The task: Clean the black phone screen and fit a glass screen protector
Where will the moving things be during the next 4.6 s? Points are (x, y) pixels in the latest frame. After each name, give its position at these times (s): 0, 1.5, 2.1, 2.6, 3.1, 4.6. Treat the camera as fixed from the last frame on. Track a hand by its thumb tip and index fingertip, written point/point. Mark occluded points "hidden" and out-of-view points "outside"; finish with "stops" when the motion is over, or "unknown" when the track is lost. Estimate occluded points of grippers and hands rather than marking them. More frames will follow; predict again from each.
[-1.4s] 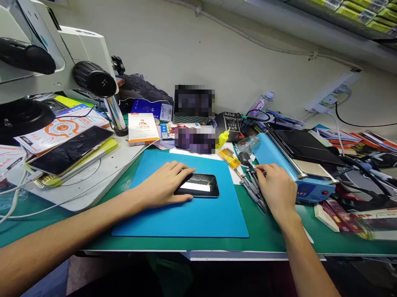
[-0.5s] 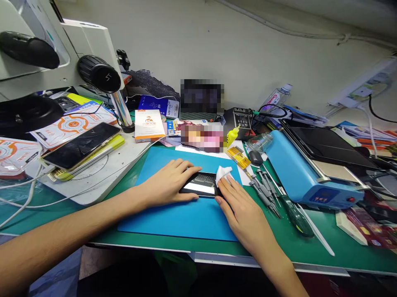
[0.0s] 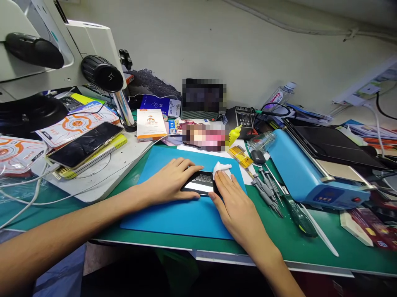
white cleaning wipe: (221, 170) (205, 168) (194, 175) (186, 178) (219, 182) hidden
yellow squeeze bottle: (234, 134) (234, 134) (234, 134) (234, 134) (234, 134) (245, 133)
left hand: (200, 197)/(204, 169) (185, 153)/(193, 152) (170, 140)/(172, 149) (170, 144)/(171, 150) (173, 145)/(173, 152) (176, 145)/(176, 154)
right hand: (210, 195)/(213, 175) (193, 195)/(196, 173) (178, 206)/(182, 181) (186, 202)/(177, 185) (223, 193)/(213, 190) (239, 137)/(242, 130)

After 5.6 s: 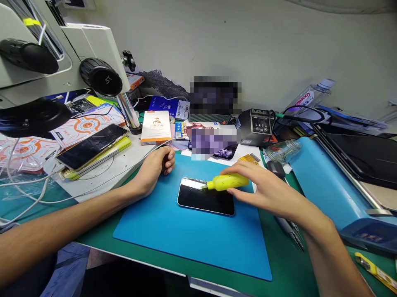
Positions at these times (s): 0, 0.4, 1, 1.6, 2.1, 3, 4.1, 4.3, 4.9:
yellow squeeze bottle: (228, 182) (238, 183) (255, 182) (229, 186) (247, 186) (259, 148) (247, 146) stops
left hand: (172, 148)/(169, 159) (172, 148)/(170, 160) (173, 149)/(170, 160) (173, 150)/(171, 161) (174, 150)/(171, 161) (174, 151)/(172, 162) (183, 160)/(187, 170) (184, 160)/(187, 171) (185, 163)/(189, 174)
right hand: (227, 188)/(220, 176) (240, 187)/(229, 175) (256, 188)/(243, 174) (231, 190)/(220, 177) (250, 192)/(237, 179) (254, 150)/(259, 141) (269, 187)/(266, 184) (276, 184)/(270, 185) (230, 228)/(224, 206)

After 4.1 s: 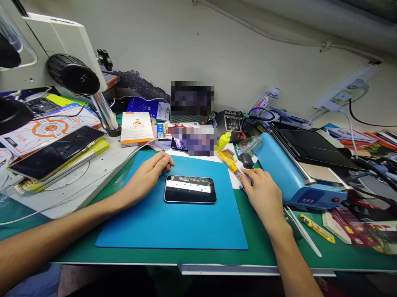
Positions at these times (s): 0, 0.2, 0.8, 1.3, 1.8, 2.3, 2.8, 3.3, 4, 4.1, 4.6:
white cleaning wipe: hidden hidden (208, 189) (227, 188) (227, 188) (227, 188) (227, 188) (227, 188) (206, 192) (206, 194) (203, 178)
small yellow-orange box: (229, 160) (229, 160) (229, 160) (230, 159) (215, 178) (191, 191) (188, 199) (237, 164) (233, 163) stops
left hand: (168, 157)/(172, 166) (169, 157)/(173, 167) (170, 159)/(174, 170) (170, 159)/(173, 169) (186, 196)/(194, 168) (187, 207)/(195, 172) (186, 215)/(195, 183) (173, 167)/(177, 165) (184, 205)/(187, 173) stops
right hand: (241, 174)/(240, 172) (246, 171)/(243, 172) (213, 212)/(208, 194) (231, 164)/(234, 157) (221, 189)/(226, 164) (208, 207)/(218, 177) (200, 215)/(201, 190) (239, 166)/(244, 157) (214, 199)/(210, 189) (212, 208)/(209, 186) (200, 205)/(202, 178)

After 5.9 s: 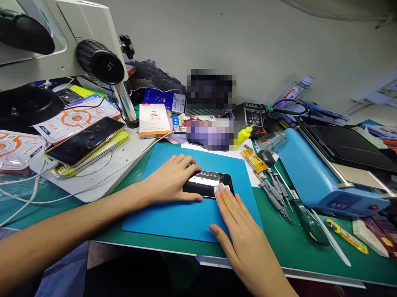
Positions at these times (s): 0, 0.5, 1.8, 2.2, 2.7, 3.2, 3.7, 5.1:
white cleaning wipe: (220, 189) (220, 187) (195, 167) (186, 166) (185, 167) (189, 168) (227, 192) (231, 187)
left hand: (202, 199)/(201, 171) (202, 198)/(200, 171) (183, 145)/(190, 153) (181, 144)/(189, 150) (180, 143)/(188, 148) (183, 147)/(190, 153) (201, 200)/(208, 170) (200, 197)/(207, 175)
right hand: (212, 221)/(215, 188) (213, 219)/(214, 186) (185, 197)/(192, 170) (176, 196)/(182, 169) (173, 198)/(180, 170) (175, 199)/(182, 172) (229, 215)/(222, 191) (225, 211)/(227, 184)

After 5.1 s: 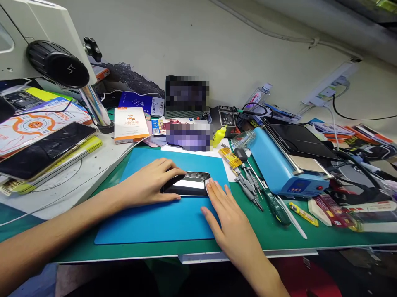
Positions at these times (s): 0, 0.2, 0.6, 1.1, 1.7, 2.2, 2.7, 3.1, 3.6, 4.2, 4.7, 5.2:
black smartphone: (187, 184) (187, 184) (187, 184) (190, 181) (191, 182) (179, 176) (172, 170) (162, 168) (184, 173) (174, 174) (167, 163) (171, 161)
white cleaning wipe: (208, 183) (209, 182) (209, 187) (208, 173) (213, 175) (200, 168) (204, 169) (185, 164) (167, 154) (211, 173) (186, 177) (189, 144)
left hand: (180, 196)/(186, 174) (180, 196)/(186, 174) (182, 198)/(185, 167) (181, 194)/(180, 171) (182, 196)/(190, 168) (181, 187)/(183, 146) (182, 177)/(176, 141) (182, 177)/(176, 140) (179, 174)/(177, 140) (182, 177)/(179, 155) (170, 151)/(172, 146) (163, 152)/(179, 146)
right hand: (205, 206)/(205, 180) (203, 205)/(204, 180) (205, 212)/(207, 183) (199, 195)/(208, 167) (199, 201)/(214, 172) (195, 195)/(199, 168) (197, 189)/(202, 164) (178, 191)/(182, 162) (160, 188)/(162, 157) (206, 198)/(211, 171) (187, 190)/(188, 167) (179, 171)/(192, 138)

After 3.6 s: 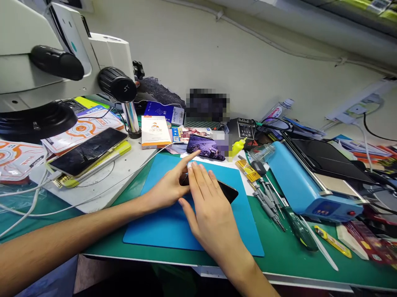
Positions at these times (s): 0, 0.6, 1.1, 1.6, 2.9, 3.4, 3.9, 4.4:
black smartphone: (222, 189) (208, 187) (196, 177) (198, 178) hidden (214, 165) (203, 171) (194, 171)
white cleaning wipe: (191, 165) (231, 187) (207, 189) (216, 158) (199, 156) (200, 157) (197, 167) (186, 167)
left hand: (202, 185)/(199, 152) (204, 189)/(200, 166) (196, 163)/(195, 157) (189, 163)/(201, 158) unknown
right hand: (183, 198)/(188, 168) (225, 212)/(232, 185) (209, 202)/(209, 179) (204, 183)/(219, 153) (182, 188)/(192, 156) (184, 191)/(192, 159) (176, 205)/(183, 173) (172, 202)/(178, 173)

